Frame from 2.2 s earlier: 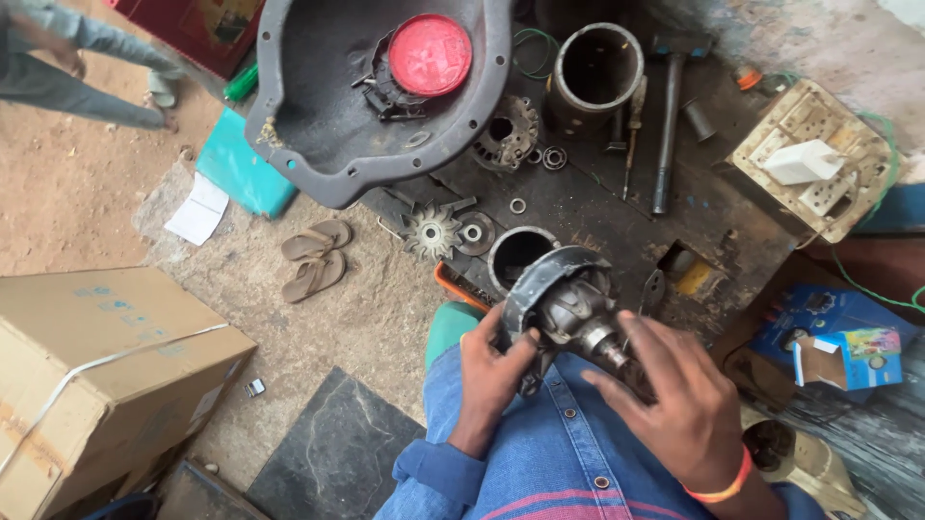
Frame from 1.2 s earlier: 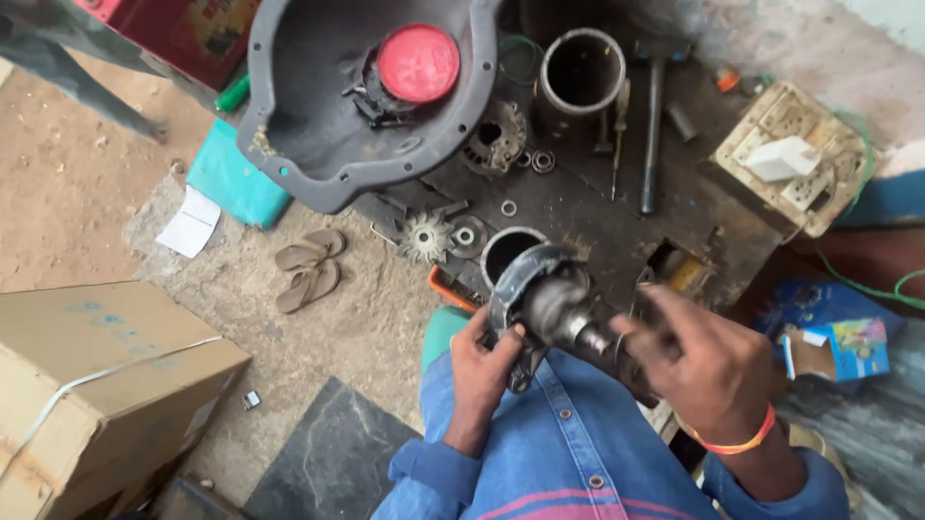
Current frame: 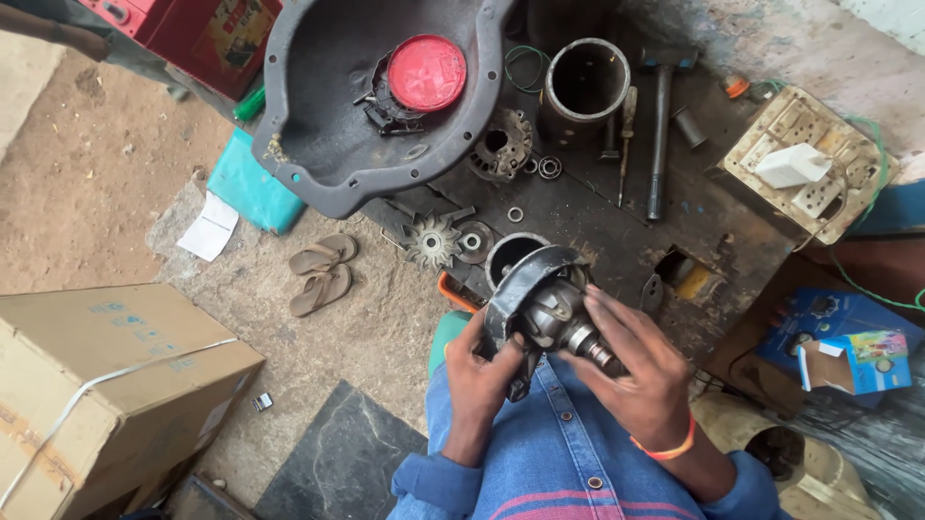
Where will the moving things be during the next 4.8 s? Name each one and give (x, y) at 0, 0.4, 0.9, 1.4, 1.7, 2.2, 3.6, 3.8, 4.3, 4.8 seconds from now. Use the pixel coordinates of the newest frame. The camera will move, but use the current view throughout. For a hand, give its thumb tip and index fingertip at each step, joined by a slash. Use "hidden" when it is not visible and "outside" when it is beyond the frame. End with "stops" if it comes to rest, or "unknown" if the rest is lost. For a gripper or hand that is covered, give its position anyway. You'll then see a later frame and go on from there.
grey metal alternator housing: (529, 299) (518, 290) (511, 294) (514, 298) (518, 303) (525, 307) (545, 325) (550, 324) (544, 329) (544, 331)
claw-pole rotor with shaft: (556, 313) (545, 304) (536, 305) (537, 309) (538, 314) (543, 318) (565, 330) (572, 328) (563, 333) (563, 334)
left hand: (520, 339)/(509, 304) (505, 332)/(501, 309) (499, 332)/(496, 309) (498, 331)/(494, 308) (504, 336)/(499, 309) (500, 332)/(503, 310) (521, 344)/(541, 321) (522, 340)/(542, 319) (513, 343)/(535, 328) (514, 349)/(536, 323)
right hand: (563, 354)/(592, 296) (569, 346)/(585, 323) (566, 346)/(570, 327) (564, 353)/(564, 333) (564, 350)/(566, 331) (564, 364)/(565, 341) (587, 355)/(595, 338) stops

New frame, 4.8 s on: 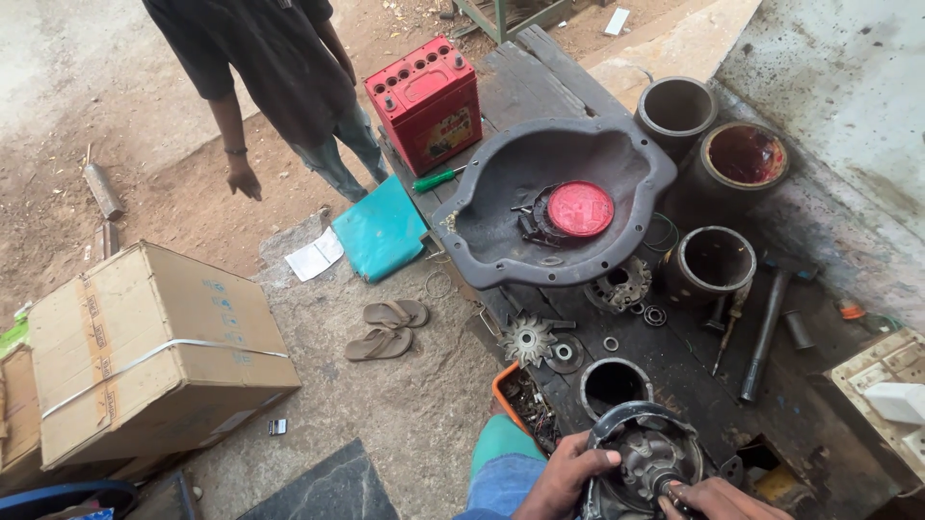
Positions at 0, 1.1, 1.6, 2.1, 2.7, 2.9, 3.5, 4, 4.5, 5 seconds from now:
grey metal alternator housing: (640, 452) (629, 453) (645, 460) (631, 465) (660, 477) (673, 495) outside outside (652, 449) (634, 438)
claw-pole rotor with shaft: (653, 467) (636, 468) (655, 478) (639, 482) (660, 509) outside outside outside (649, 467) (637, 448)
left hand: (611, 456)/(631, 444) (591, 447)/(609, 438) (630, 487)/(630, 435) (627, 482)/(611, 437) outside/(633, 440) outside/(644, 449) outside/(660, 515) outside (637, 478)/(617, 407) (623, 429)/(598, 398)
right hand: (665, 502)/(673, 481) (673, 476)/(666, 419) (679, 470)/(678, 442) (657, 474)/(661, 446) outside/(704, 472) outside/(730, 479) outside outside (662, 466)/(675, 429) (651, 429)/(668, 410)

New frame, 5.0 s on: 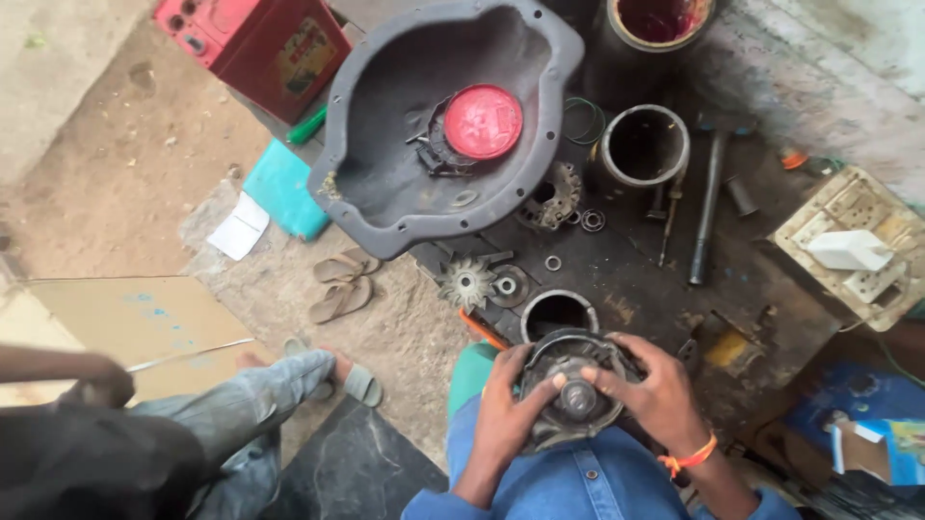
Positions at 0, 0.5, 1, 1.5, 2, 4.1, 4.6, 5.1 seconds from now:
grey metal alternator housing: (572, 383) (557, 337) (563, 325) (564, 328) (541, 314) outside (711, 499) (702, 493)
claw-pole rotor with shaft: (577, 393) (563, 350) (568, 333) (569, 336) (559, 315) (641, 507) (630, 478) (624, 476)
left hand: (557, 382)/(531, 346) (547, 340)/(520, 312) (546, 314)/(526, 297) (560, 370)/(542, 278) (528, 361)/(559, 259) outside/(716, 482) outside/(689, 453) outside/(690, 456)
right hand: (587, 373)/(605, 339) (570, 332)/(590, 302) (575, 311)/(594, 288) (564, 367)/(573, 297) (547, 346)/(568, 278) unknown

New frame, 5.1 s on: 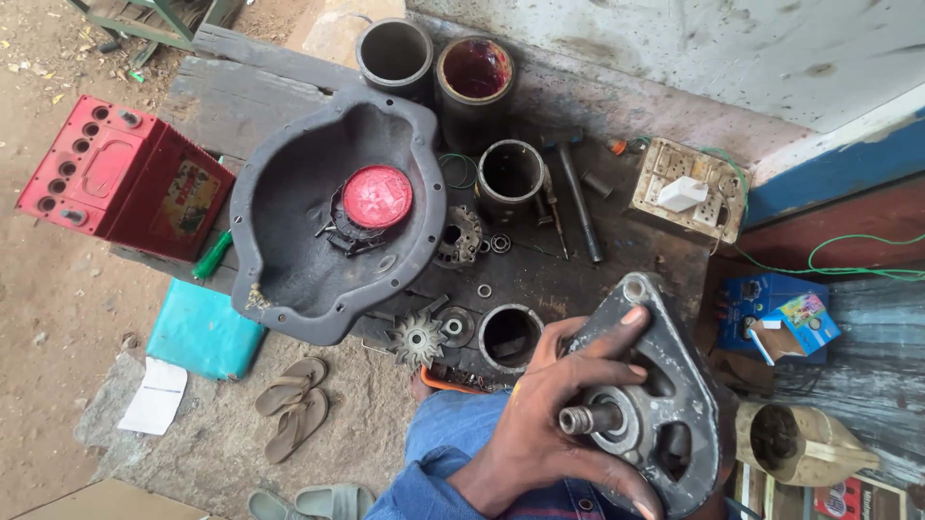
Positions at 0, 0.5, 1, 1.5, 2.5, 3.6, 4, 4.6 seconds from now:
grey metal alternator housing: (645, 402) (627, 384) (562, 343) (534, 339) (531, 337) (517, 351) (529, 336) (533, 341)
claw-pole rotor with shaft: (593, 419) (579, 398) (603, 356) (551, 384) (544, 379) (529, 363) (547, 338) (558, 335)
left hand: (634, 499)/(625, 380) (624, 478)/(614, 361) (553, 378)/(547, 302) (518, 373)/(527, 325) (527, 351)/(524, 318) (495, 336)/(504, 335) (540, 397)/(526, 325) (537, 385)/(520, 323)

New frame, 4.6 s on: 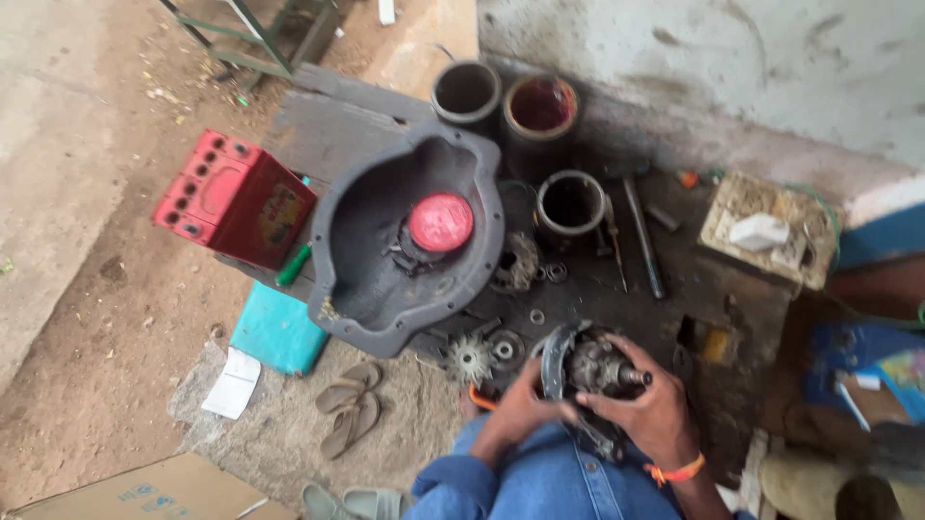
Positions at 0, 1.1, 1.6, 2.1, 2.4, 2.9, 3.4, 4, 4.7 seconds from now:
grey metal alternator housing: (574, 373) (581, 400) (598, 405) (586, 378) (570, 386) (569, 381) (580, 367) stops
claw-pole rotor with shaft: (600, 370) (561, 417) (588, 422) (628, 385) (578, 405) (582, 397) (596, 397) (607, 402) (597, 392)
left hand: (575, 418)/(564, 354) (562, 364)/(568, 364) (572, 353)/(563, 380) (545, 376)/(582, 358) (523, 354)/(555, 354) (544, 362)/(561, 360) (580, 370)/(578, 349) (582, 363)/(583, 350) (569, 352)/(576, 347)
right hand: (582, 400)/(607, 340) (638, 393)/(603, 368) (647, 374)/(611, 371) (631, 391)/(648, 357) (557, 429)/(585, 358) (594, 439)/(574, 385) (632, 386)/(601, 415) (640, 389)/(638, 389) (602, 428)/(626, 363)

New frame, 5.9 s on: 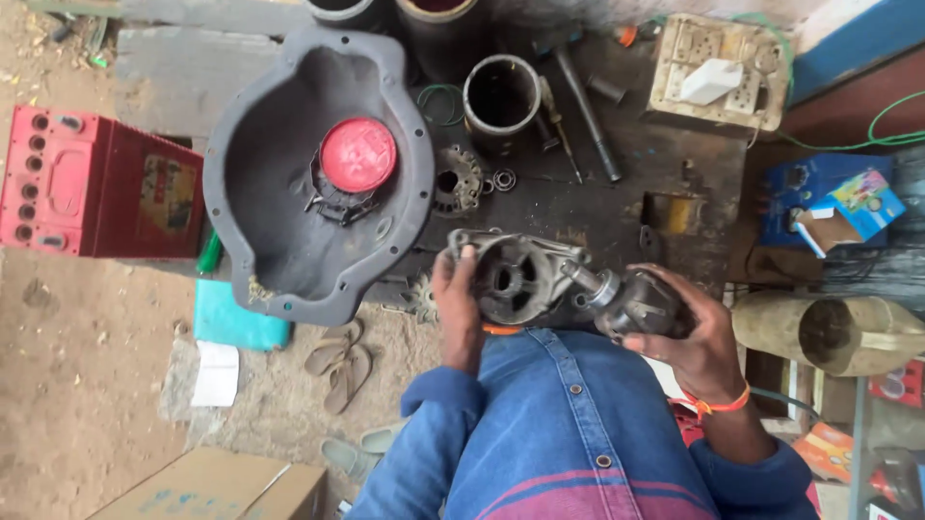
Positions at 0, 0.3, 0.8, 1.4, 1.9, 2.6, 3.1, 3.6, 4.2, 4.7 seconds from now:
grey metal alternator housing: (512, 277) (517, 272) (514, 275) (530, 273) (526, 264) (532, 267) (578, 247) (593, 242) stops
claw-pole rotor with shaft: (636, 305) (650, 311) (650, 279) (568, 191) (582, 190) stops
screwdriver with cream handle: (559, 127) (559, 127) (559, 127) (559, 127) (559, 127) (615, 314) (675, 282) (653, 236) (617, 236) (624, 233)
left hand: (465, 250)/(470, 245) (471, 247)/(479, 239) (463, 256)/(479, 248) (480, 284)/(488, 291) (438, 288)/(442, 283) (475, 290)/(471, 275) (552, 230)/(543, 191) (559, 253)/(539, 226) (623, 227)/(638, 195) (642, 229)/(633, 206)
right hand: (630, 343)/(634, 273) (656, 342)/(646, 275) (644, 295)/(645, 258) (563, 210)/(580, 166) (575, 123)/(578, 121) (583, 288)/(589, 278) (623, 275)/(645, 261) (621, 242)/(634, 235) (590, 246)/(598, 234) (595, 234)/(598, 209)

